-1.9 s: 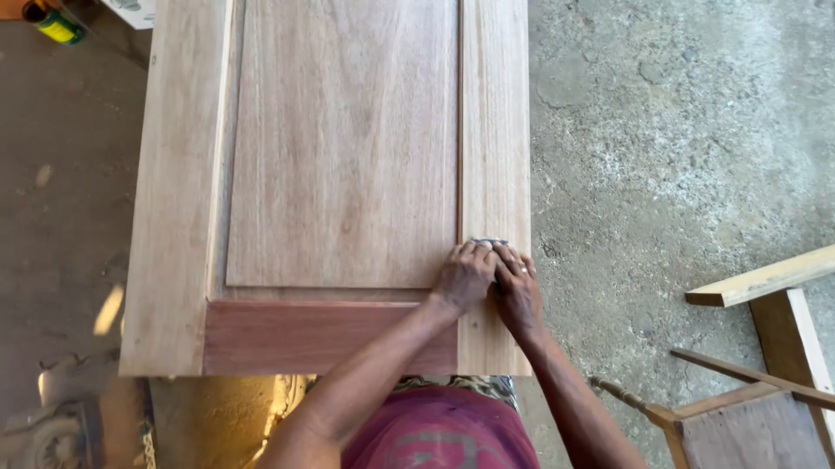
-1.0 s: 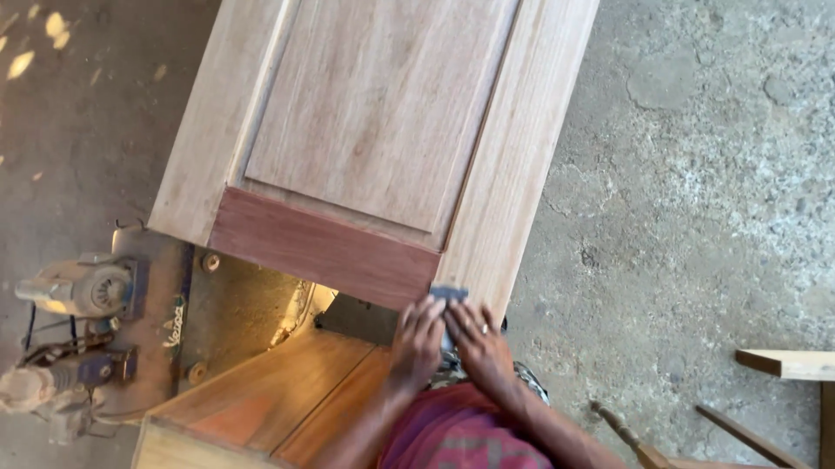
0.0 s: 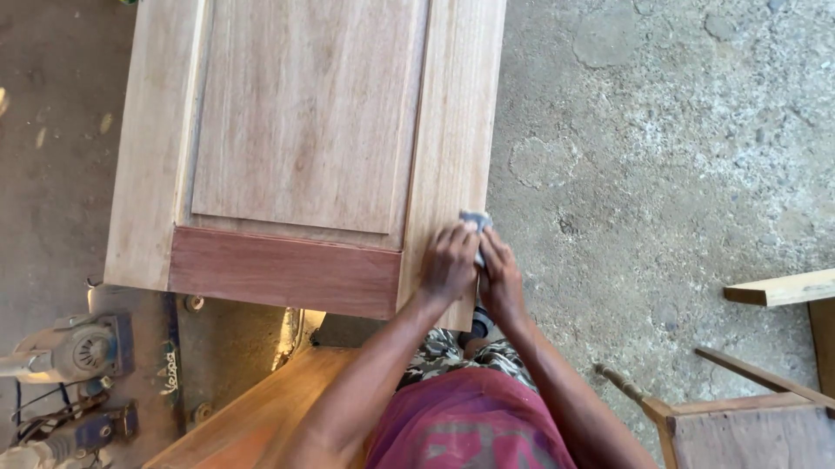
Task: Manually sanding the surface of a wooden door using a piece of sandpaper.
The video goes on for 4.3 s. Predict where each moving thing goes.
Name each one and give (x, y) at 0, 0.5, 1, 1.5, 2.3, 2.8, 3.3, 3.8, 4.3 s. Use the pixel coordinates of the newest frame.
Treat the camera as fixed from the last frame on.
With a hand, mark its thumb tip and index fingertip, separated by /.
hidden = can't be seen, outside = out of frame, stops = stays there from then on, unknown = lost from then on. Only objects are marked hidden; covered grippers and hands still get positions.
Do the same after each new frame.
dark gray folded sandpaper: (476, 232) (469, 295) (465, 305) (477, 230) (452, 294) (444, 284) (464, 171) (465, 264) (491, 119)
left hand: (472, 247)/(473, 234) (460, 306)/(466, 304) (456, 320)/(459, 320) (468, 250)/(473, 238) (451, 313)/(452, 302) (448, 310)/(449, 290) (468, 191)/(469, 171) (467, 288)/(467, 263) (500, 138)/(497, 120)
right hand: (479, 261)/(482, 234) (471, 334)/(472, 299) (468, 342)/(471, 305) (482, 259)/(477, 234) (476, 300)/(492, 279) (463, 320)/(460, 290) (480, 198)/(475, 165) (487, 297)/(479, 270) (510, 140)/(513, 114)

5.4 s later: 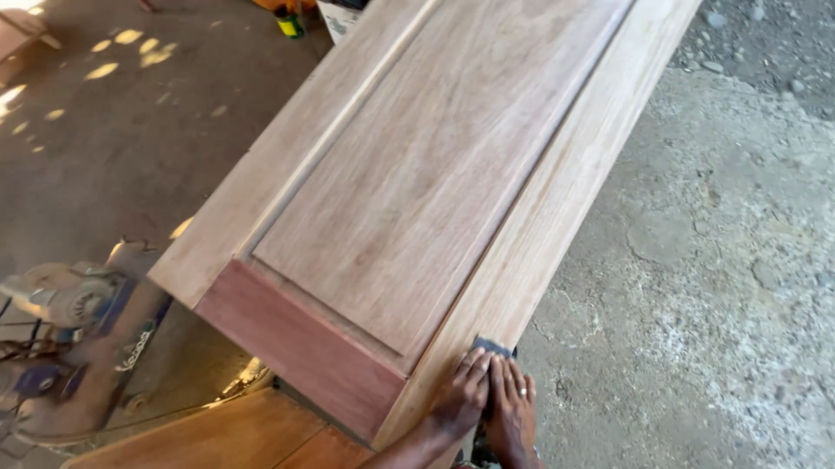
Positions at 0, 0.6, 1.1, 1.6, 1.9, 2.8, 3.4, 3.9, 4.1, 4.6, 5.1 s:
dark gray folded sandpaper: (489, 354) (562, 220) (480, 348) (488, 338) (505, 230) (473, 308) (519, 247) (446, 409) (465, 348) (533, 207) (465, 384)
left hand: (485, 386)/(492, 360) (560, 240)/(562, 229) (475, 394)/(476, 375) (481, 366)/(486, 346) (499, 251)/(503, 239) (467, 328)/(474, 311) (512, 270)/(517, 254) (437, 437)/(442, 419) (458, 369)/(465, 353) (529, 226)/(536, 214) (454, 411)/(463, 392)
right hand: (494, 395)/(497, 359) (567, 250)/(571, 223) (476, 388)/(484, 354) (483, 388)/(494, 358) (504, 265)/(514, 231) (464, 348)/(480, 315) (513, 287)/(525, 255) (455, 438)/(457, 420) (462, 389)/(474, 358) (531, 241)/(544, 213) (457, 429)/(476, 397)

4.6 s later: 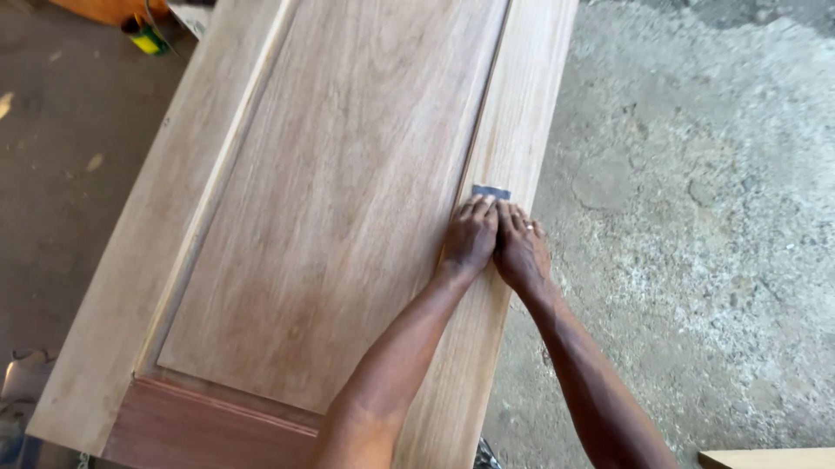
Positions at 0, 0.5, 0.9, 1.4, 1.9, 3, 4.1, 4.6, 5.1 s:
dark gray folded sandpaper: (489, 201) (472, 415) (489, 302) (497, 165) (479, 353) (412, 210) (413, 254) (456, 57) (360, 368)
left hand: (490, 223)/(494, 207) (470, 455)/(474, 430) (491, 326)/(492, 306) (500, 181)/(500, 166) (479, 381)/(483, 361) (417, 229)/(417, 205) (415, 271)/(415, 245) (466, 68)/(460, 60) (363, 385)/(364, 351)
right hand: (497, 238)/(503, 204) (475, 461)/(487, 423) (499, 350)/(502, 308) (507, 199)/(511, 162) (500, 393)/(494, 350) (513, 148)/(550, 164) (513, 140)/(542, 159) (494, 170)/(528, 182) (522, 145)/(550, 160)

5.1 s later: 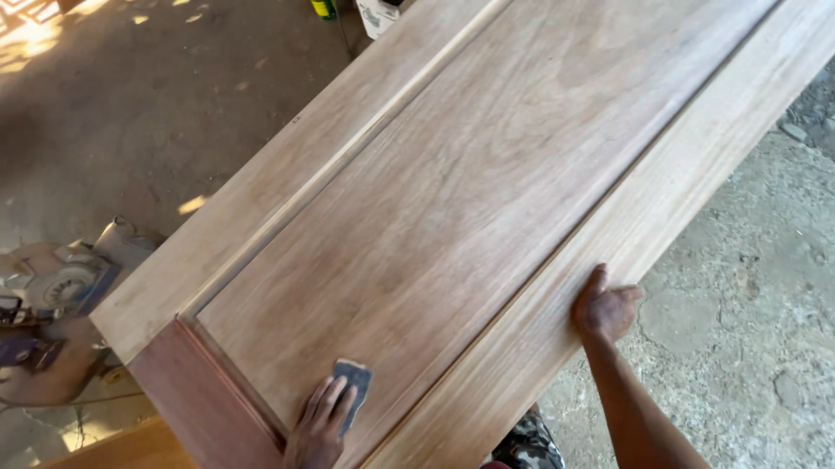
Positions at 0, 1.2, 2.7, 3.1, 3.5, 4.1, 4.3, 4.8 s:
dark gray folded sandpaper: (347, 390) (434, 306) (418, 306) (354, 360) (484, 205) (552, 162) (482, 262) (353, 410)
left hand: (343, 403)/(357, 378) (425, 338)/(438, 302) (414, 326)/(418, 303) (351, 380)/(359, 355) (472, 222)/(486, 206) (545, 184)/(554, 170) (471, 288)/(484, 267) (350, 429)/(358, 405)
right hand: (601, 264)/(624, 289) (595, 271)/(625, 299) (610, 271)/(653, 297) (610, 268)/(642, 293) (607, 274)/(625, 297) (597, 276)/(616, 301) (607, 271)/(638, 298) (609, 272)/(635, 297)

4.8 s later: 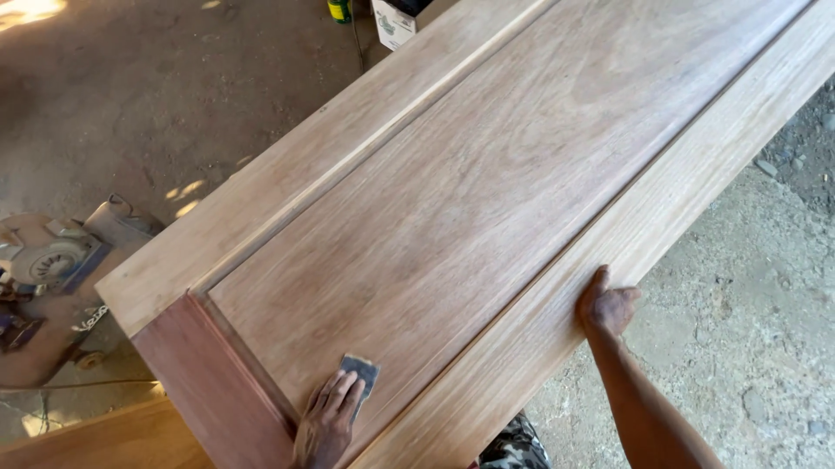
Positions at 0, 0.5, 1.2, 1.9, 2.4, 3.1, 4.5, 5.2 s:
dark gray folded sandpaper: (355, 380) (490, 226) (565, 186) (412, 290) (538, 144) (457, 265) (591, 94) (387, 332)
left hand: (351, 399)/(360, 376) (473, 241)/(492, 226) (558, 206)/(564, 193) (407, 307)/(416, 284) (527, 156)/(540, 143) (444, 289)/(458, 265) (590, 115)/(592, 105) (391, 350)/(393, 326)
right hand: (604, 265)/(626, 290) (610, 265)/(625, 287) (604, 262)/(616, 287) (623, 271)/(648, 296) (617, 272)/(632, 295) (618, 267)/(633, 292) (612, 267)/(632, 288) (628, 263)/(646, 287)

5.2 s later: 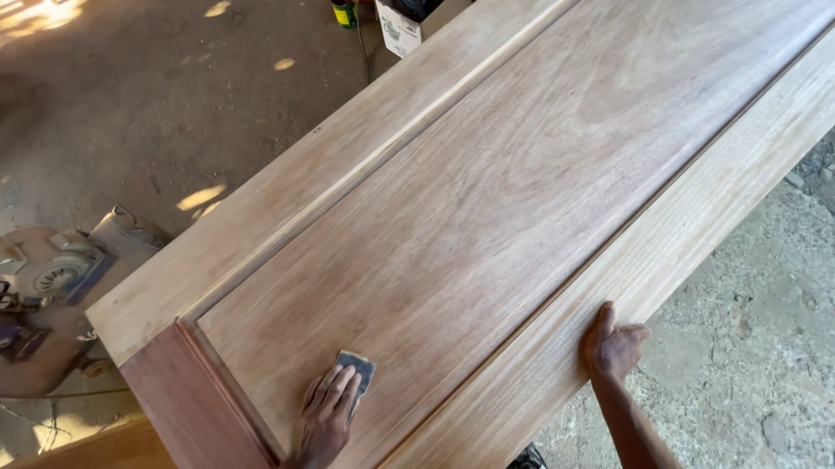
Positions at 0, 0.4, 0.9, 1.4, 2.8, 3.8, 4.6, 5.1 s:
dark gray folded sandpaper: (351, 377) (462, 233) (571, 122) (389, 296) (536, 261) (533, 307) (488, 385) (435, 428)
left hand: (354, 395)/(357, 370) (455, 251)/(466, 233) (562, 145)/(571, 130) (377, 323)/(391, 297) (531, 282)/(539, 265) (529, 318)/(542, 301) (478, 412)/(495, 389) (442, 452)/(448, 426)
right hand: (609, 305)/(628, 329) (612, 307)/(634, 333) (612, 311)/(629, 333) (616, 304)/(641, 331) (604, 304)/(605, 317) (605, 297)/(609, 310) (623, 303)/(619, 311) (632, 309)/(627, 316)

